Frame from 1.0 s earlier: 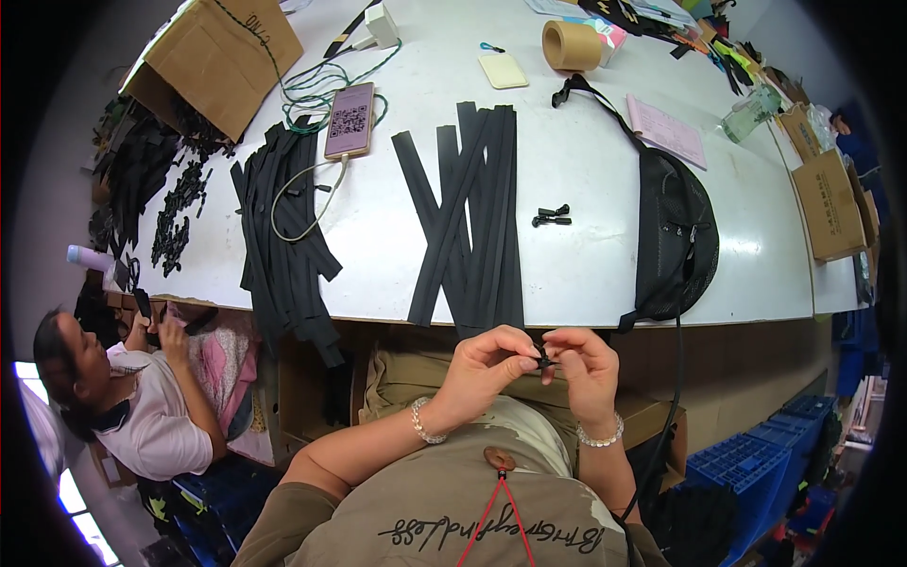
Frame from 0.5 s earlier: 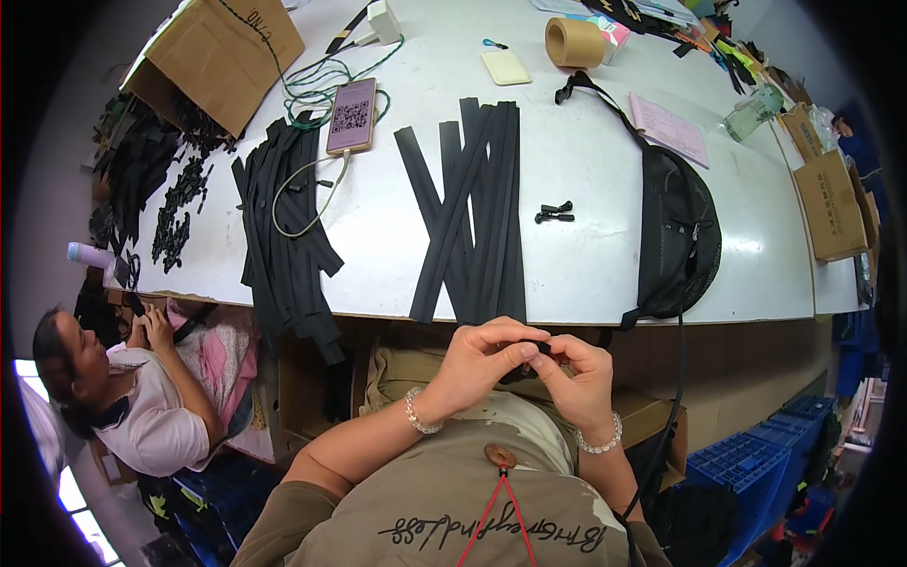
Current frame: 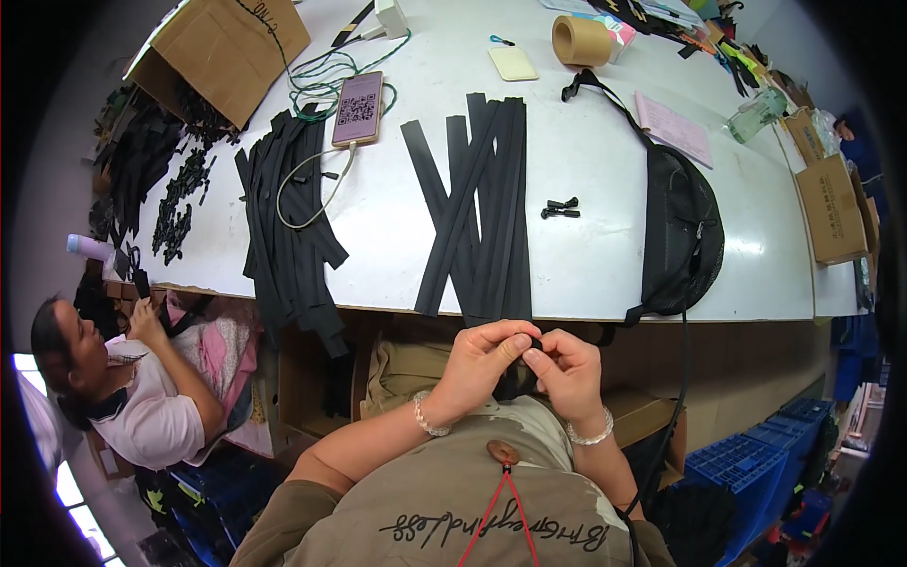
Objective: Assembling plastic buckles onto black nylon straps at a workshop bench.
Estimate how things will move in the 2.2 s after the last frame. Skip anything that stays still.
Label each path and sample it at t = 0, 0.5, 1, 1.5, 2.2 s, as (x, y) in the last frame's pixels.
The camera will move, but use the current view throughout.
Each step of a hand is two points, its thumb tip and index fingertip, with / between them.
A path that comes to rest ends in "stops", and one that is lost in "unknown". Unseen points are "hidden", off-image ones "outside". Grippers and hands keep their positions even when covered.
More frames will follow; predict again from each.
left hand: (527, 342)/(539, 337) (526, 355)/(533, 331) (525, 354)/(526, 341) (530, 370)/(528, 359) (524, 356)/(529, 343)
right hand: (529, 355)/(536, 361) (539, 352)/(541, 348) (538, 353)/(543, 347) (539, 357)/(537, 343) (541, 343)/(535, 331)

